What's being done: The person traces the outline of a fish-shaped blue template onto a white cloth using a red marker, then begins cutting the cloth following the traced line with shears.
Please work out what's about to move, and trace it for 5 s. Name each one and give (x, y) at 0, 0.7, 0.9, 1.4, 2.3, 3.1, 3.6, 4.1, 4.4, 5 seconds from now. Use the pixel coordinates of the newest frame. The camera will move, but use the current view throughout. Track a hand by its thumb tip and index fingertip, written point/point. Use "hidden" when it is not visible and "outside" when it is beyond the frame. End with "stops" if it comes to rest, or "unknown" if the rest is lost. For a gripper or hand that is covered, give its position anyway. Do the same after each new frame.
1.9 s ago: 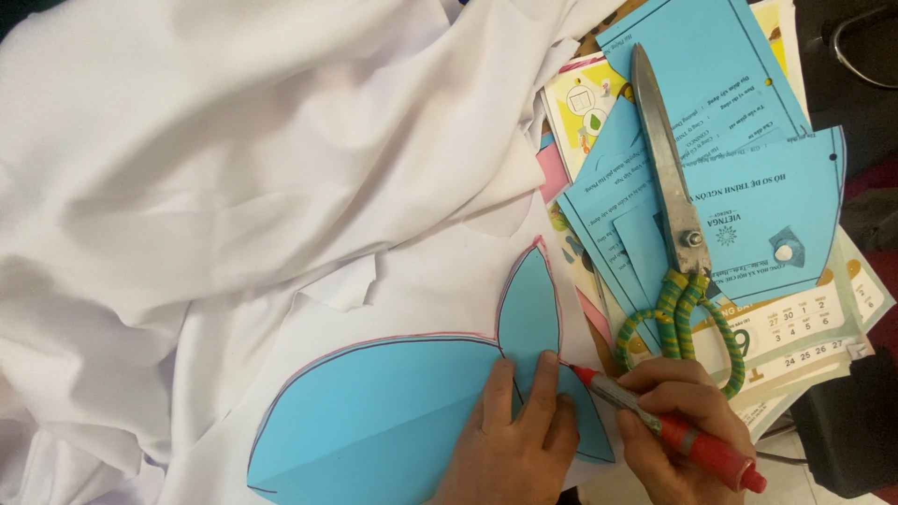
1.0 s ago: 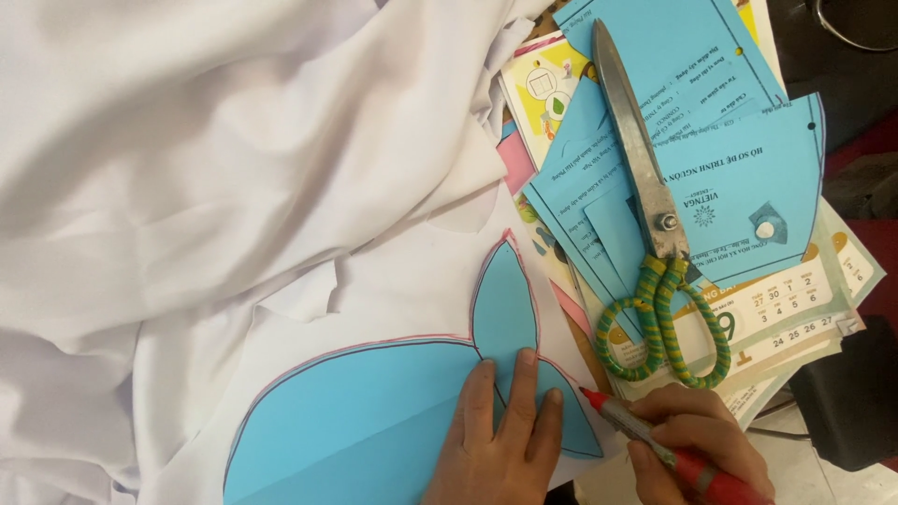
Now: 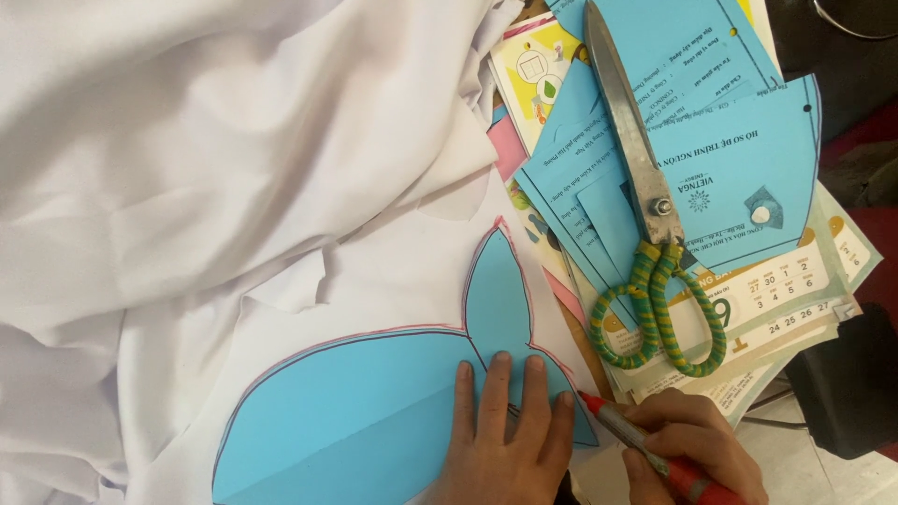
red marker: (665, 457) (642, 444) (634, 443) (627, 439) (610, 334) (583, 304) (603, 365) (635, 349) (643, 340) (692, 391)
red marker cap: hidden (541, 431) (541, 430) hidden hidden hidden hidden (550, 476) (553, 470) (559, 460)
left hand: (570, 432)/(570, 396) (566, 421)/(571, 397) (568, 422)/(571, 393) (580, 428)/(571, 392) (571, 446)/(565, 434) unknown
right hand: (619, 447)/(648, 449) (624, 453)/(649, 443) (630, 464)/(653, 457) (637, 460)/(646, 464) (565, 343)/(554, 307) (547, 320)/(540, 277) (574, 377)/(568, 302) (657, 363)/(638, 330) (658, 355)/(662, 330) (658, 394)/(645, 354)

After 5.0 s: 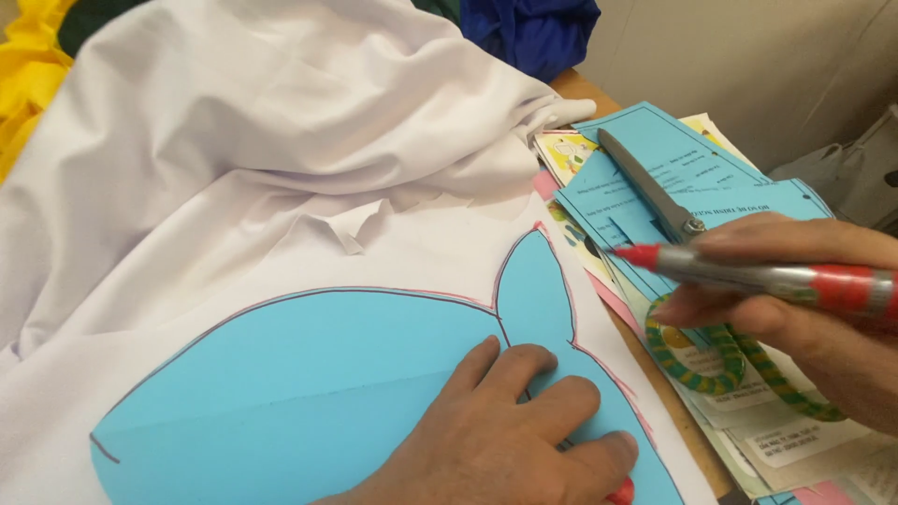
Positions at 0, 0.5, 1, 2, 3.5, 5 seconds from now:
red marker: (779, 279) (512, 266) (495, 250) (802, 357) (802, 390) (817, 436)
red marker cap: (622, 492) (604, 465) (589, 440) (605, 490) (611, 497) (612, 496)
left hand: (612, 476)/(598, 454) (595, 481)/(614, 457) (592, 457)/(589, 426) outside/(628, 466) outside/(619, 478) outside/(621, 477)
right hand: (739, 309)/(700, 248) (499, 299)/(469, 262) (497, 290)/(441, 244) (706, 384)/(719, 354) (711, 404)/(745, 379) (748, 458)/(776, 424)

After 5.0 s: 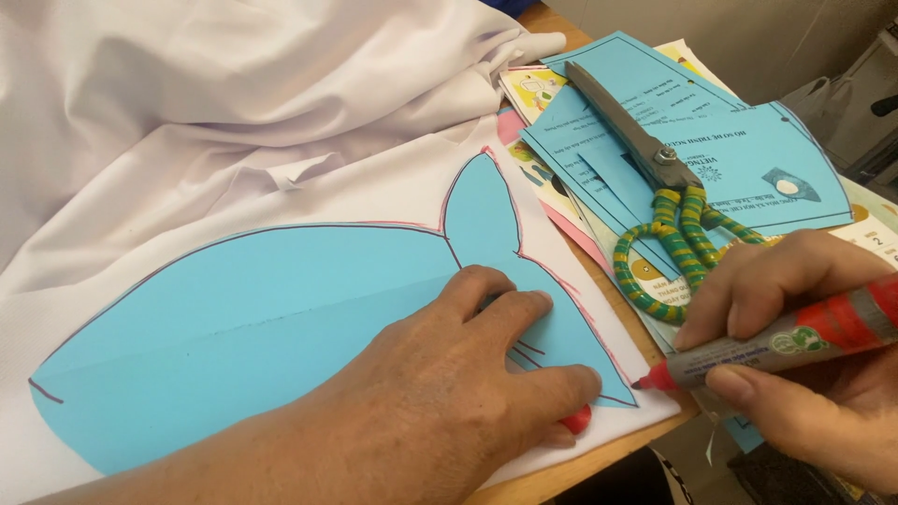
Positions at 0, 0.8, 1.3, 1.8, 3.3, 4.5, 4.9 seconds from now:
red marker: (786, 342) (792, 358) (795, 360) (800, 362) (788, 378) (773, 374) (743, 352)
red marker cap: (577, 418) (577, 419) (577, 418) (577, 419) (576, 419) (538, 391) (514, 346)
left hand: (572, 426)/(587, 400) (572, 426)/(585, 399) (568, 429)/(587, 397) (574, 426)/(587, 398) (575, 429)/(586, 399) (547, 406)/(557, 382) (521, 366)/(522, 365)
right hand: (716, 372)/(745, 335) (737, 387)/(768, 340) (735, 392)/(765, 350) (744, 399)/(771, 351) (732, 406)/(759, 366) (694, 408)/(725, 371) (661, 403)/(688, 356)

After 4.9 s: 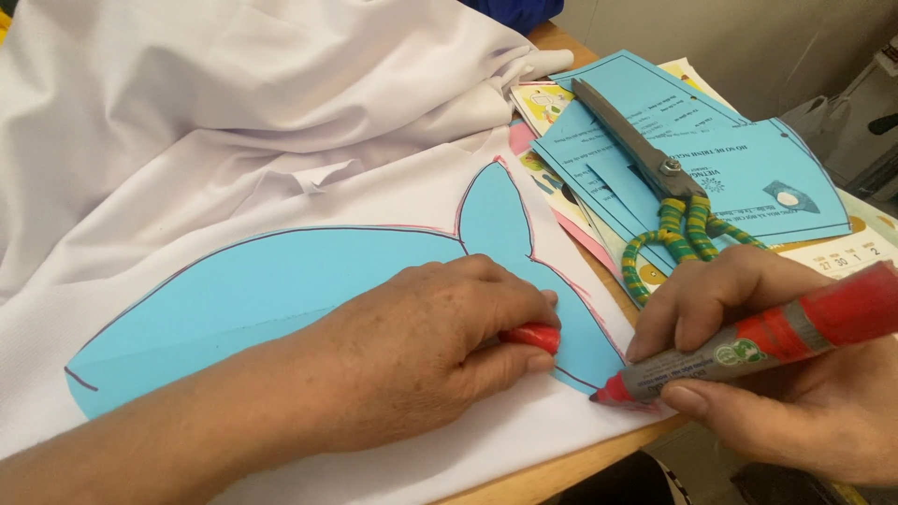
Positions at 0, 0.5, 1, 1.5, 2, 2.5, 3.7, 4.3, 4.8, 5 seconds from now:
red marker: (751, 344) (718, 322) (687, 287) (645, 298) (641, 299) (660, 308) (709, 324) (677, 301) (640, 318) (618, 316)
red marker cap: (533, 338) (520, 292) (517, 272) (511, 260) (506, 256) (505, 259) (506, 266) (488, 269) (378, 297) (356, 315)
left hand: (541, 356)/(541, 357) (538, 307)/(493, 332) (531, 282)/(489, 316) (518, 270)/(491, 307) (515, 267)/(503, 302) (519, 270)/(488, 307) (519, 278)/(478, 309) (495, 288)/(501, 323) (372, 315)/(402, 353) (352, 318)/(379, 351)
right hand: (673, 393)/(698, 348) (630, 374)/(650, 331) (602, 339)/(620, 297) (562, 343)/(571, 290) (557, 339)/(562, 296) (576, 347)/(584, 316) (620, 367)/(646, 338) (603, 335)/(614, 309) (588, 345)/(607, 312) (558, 352)/(579, 324)

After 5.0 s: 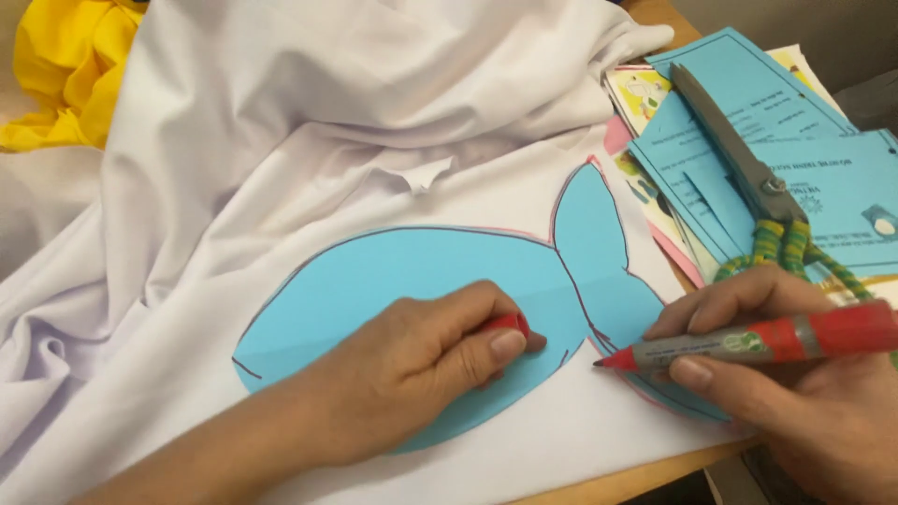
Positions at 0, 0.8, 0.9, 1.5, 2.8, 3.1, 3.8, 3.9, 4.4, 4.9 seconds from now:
red marker: (755, 342) (759, 291) (753, 320) (610, 467) (605, 414) (641, 385) (760, 359) (759, 354) (531, 455) (496, 465)
red marker cap: (507, 325) (503, 308) (499, 304) (506, 303) (527, 344) (532, 348) (530, 347) (529, 345) (524, 325) (522, 323)
left hand: (516, 337)/(520, 356) (495, 257)/(489, 307) (485, 245)/(477, 297) (484, 219)/(484, 275) (509, 258)/(526, 300) (515, 261)/(538, 300) (516, 258)/(544, 296) (517, 253)/(542, 294) (504, 249)/(502, 292) (495, 248)/(491, 292)
right hand: (681, 365)/(704, 340) (681, 316)/(713, 284) (666, 342)/(700, 300) (705, 436)/(657, 457) (658, 405)/(662, 435) (669, 379)/(692, 395) (714, 370)/(762, 333) (717, 362)/(764, 323) (596, 452)/(588, 478) (551, 485)/(545, 492)

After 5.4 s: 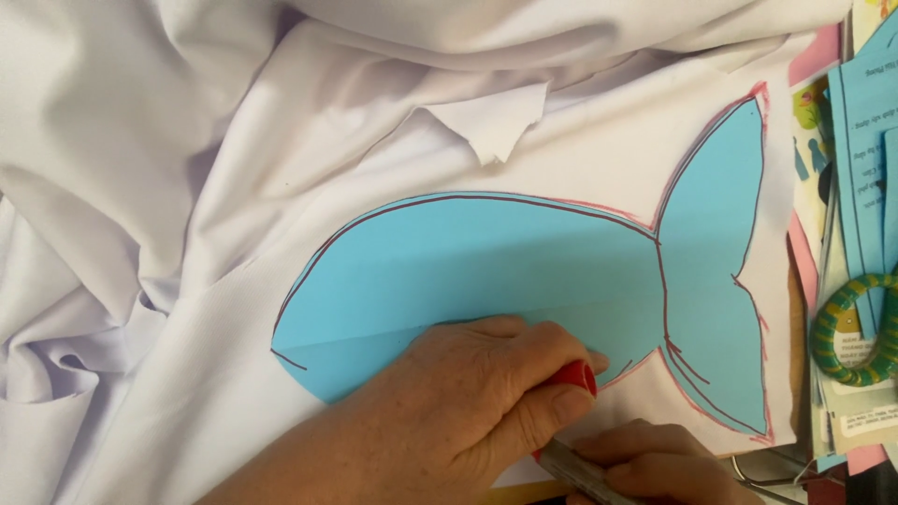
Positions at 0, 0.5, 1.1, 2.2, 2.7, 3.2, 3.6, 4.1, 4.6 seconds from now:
red marker: (586, 477) (829, 394) (589, 254) (549, 276) (555, 274) (383, 443) (372, 478) (366, 471) (367, 469)
red marker cap: (572, 376) (570, 375) (572, 416) (236, 277) (255, 307) stops
left hand: (581, 395)/(554, 409) (579, 412)/(558, 418) (577, 481)/(561, 446) (180, 328)/(133, 282) (652, 459)/(549, 413) (676, 432)/(557, 378) (665, 419)/(581, 388) stops
right hand: outside/(615, 482) (859, 421)/(863, 373) (540, 293)/(555, 249) (500, 309)/(523, 270) (501, 300)/(522, 262) outside/(357, 494) outside outside outside

